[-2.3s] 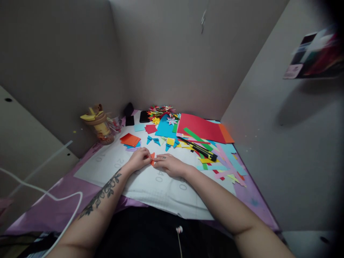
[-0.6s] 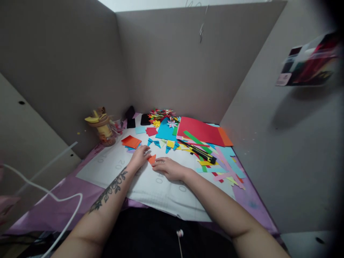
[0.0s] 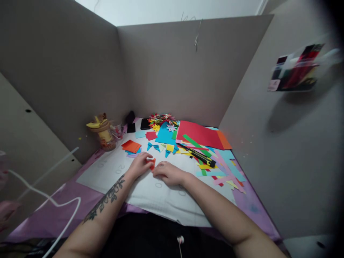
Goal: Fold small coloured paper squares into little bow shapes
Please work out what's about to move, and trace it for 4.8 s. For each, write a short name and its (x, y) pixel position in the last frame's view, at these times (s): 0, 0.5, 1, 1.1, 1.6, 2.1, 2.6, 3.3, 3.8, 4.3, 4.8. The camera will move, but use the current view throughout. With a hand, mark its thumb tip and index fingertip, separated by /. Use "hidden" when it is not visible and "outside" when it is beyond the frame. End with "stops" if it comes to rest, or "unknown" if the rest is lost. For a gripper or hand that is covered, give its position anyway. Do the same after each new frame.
small folded orange paper: (152, 165) (153, 166) (153, 165) (153, 165) (156, 161) (158, 158) (156, 162) (155, 161) (154, 162) (153, 162) (160, 156)
left hand: (152, 162)/(153, 160) (151, 163)/(154, 163) (150, 164)/(151, 163) (150, 164)/(150, 163) (154, 164)/(155, 165) (157, 162)/(157, 163) (159, 164)/(158, 160) (158, 163)/(157, 162) (158, 164)/(156, 160) (158, 164)/(154, 159) (152, 159)/(148, 155)
right hand: (160, 177)/(154, 178) (160, 178)/(156, 180) (161, 178)/(155, 178) (162, 178)/(155, 178) (160, 165)/(159, 164) (162, 164)/(161, 159) (163, 164)/(159, 161) (164, 163)/(162, 161) (163, 164)/(162, 160) (163, 164)/(164, 161) (168, 159)/(170, 156)

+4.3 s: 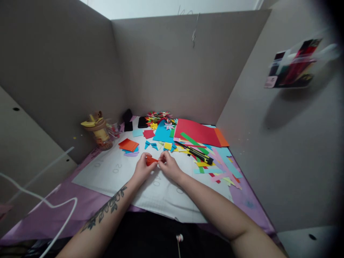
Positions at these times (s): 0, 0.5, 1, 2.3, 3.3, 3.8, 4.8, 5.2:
small folded orange paper: (151, 161) (158, 154) (153, 161) (154, 160) (152, 161) (148, 161) (156, 158) (159, 157)
left hand: (156, 163)/(152, 158) (150, 158)/(146, 154) (155, 163)/(154, 163) (153, 163)/(155, 162) (155, 161)/(154, 162) (154, 161)/(151, 158) stops
right hand: (161, 162)/(161, 160) (166, 157)/(167, 154) (162, 162)/(161, 160) (159, 162)/(160, 162) (160, 162)/(158, 160) (159, 163)/(159, 161) (158, 163)/(157, 157) (160, 161)/(160, 156)

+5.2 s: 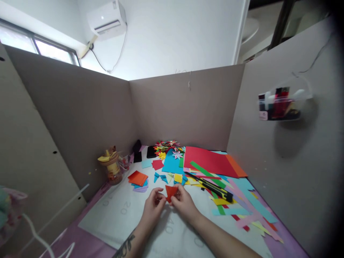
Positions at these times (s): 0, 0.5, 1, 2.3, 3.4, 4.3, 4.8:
small folded orange paper: (171, 192) (171, 191) (171, 191) (172, 190) (171, 193) (173, 201) (170, 192)
left hand: (165, 198)/(163, 191) (166, 198)/(168, 200) (167, 198)/(167, 198) (168, 200)/(166, 198) (167, 202)/(164, 203) (169, 207)/(168, 205) (166, 201)/(162, 199)
right hand: (172, 198)/(172, 191) (170, 197)/(172, 190) (169, 197)/(172, 191) (170, 197)/(174, 186) (170, 200)/(172, 189) (174, 193)/(179, 183) (169, 199)/(172, 186)

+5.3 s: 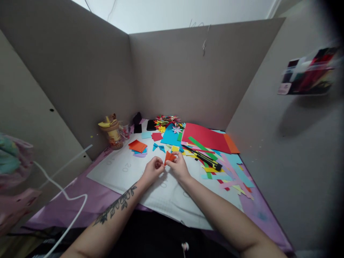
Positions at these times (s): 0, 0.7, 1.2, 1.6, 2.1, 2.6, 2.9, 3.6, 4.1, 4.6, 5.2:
small folded orange paper: (169, 158) (166, 160) (166, 159) (166, 161) (164, 165) (163, 167) (164, 166) stops
right hand: (167, 161)/(173, 154) (170, 159)/(174, 154) (166, 162)/(168, 163) (164, 164)/(166, 164) (167, 165)/(166, 163) (169, 165)/(165, 164) (168, 163)/(165, 161) (167, 163)/(166, 166) (168, 161)/(168, 163) (167, 162)/(167, 163) (168, 165)/(165, 158)

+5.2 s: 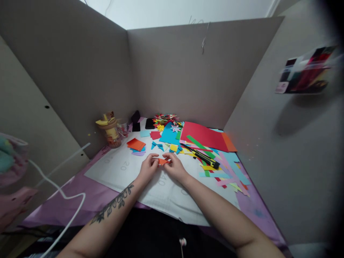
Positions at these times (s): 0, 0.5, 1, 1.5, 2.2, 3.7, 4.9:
left hand: (157, 161)/(159, 157) (160, 162)/(162, 160) (160, 161)/(160, 161) (159, 161)/(157, 161) (163, 163)/(162, 162) (161, 163)/(163, 165) (160, 162)/(160, 164)
right hand: (167, 163)/(163, 156) (168, 161)/(164, 160) (169, 154)/(167, 158) (167, 157)/(167, 158) (167, 161)/(166, 162) (166, 163)/(165, 165) (165, 162)/(163, 165)

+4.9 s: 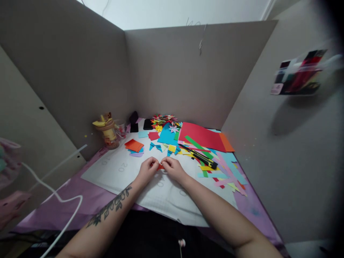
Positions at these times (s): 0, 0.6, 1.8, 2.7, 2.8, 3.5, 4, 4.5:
small folded orange paper: (160, 166) (160, 164) (162, 162) (163, 165) (163, 165) (172, 141) stops
left hand: (158, 163)/(158, 166) (160, 163)/(160, 165) (159, 162)/(159, 165) (160, 166)/(162, 165) (160, 165)/(161, 164) (158, 166)/(159, 160) (154, 162)/(155, 158) (128, 147)/(132, 144)
right hand: (163, 163)/(161, 166) (165, 162)/(163, 165) (162, 164)/(161, 163) (164, 163)/(163, 165) (165, 162)/(164, 164) (175, 140)/(176, 138) (174, 154)/(173, 155) (170, 162)/(168, 164)

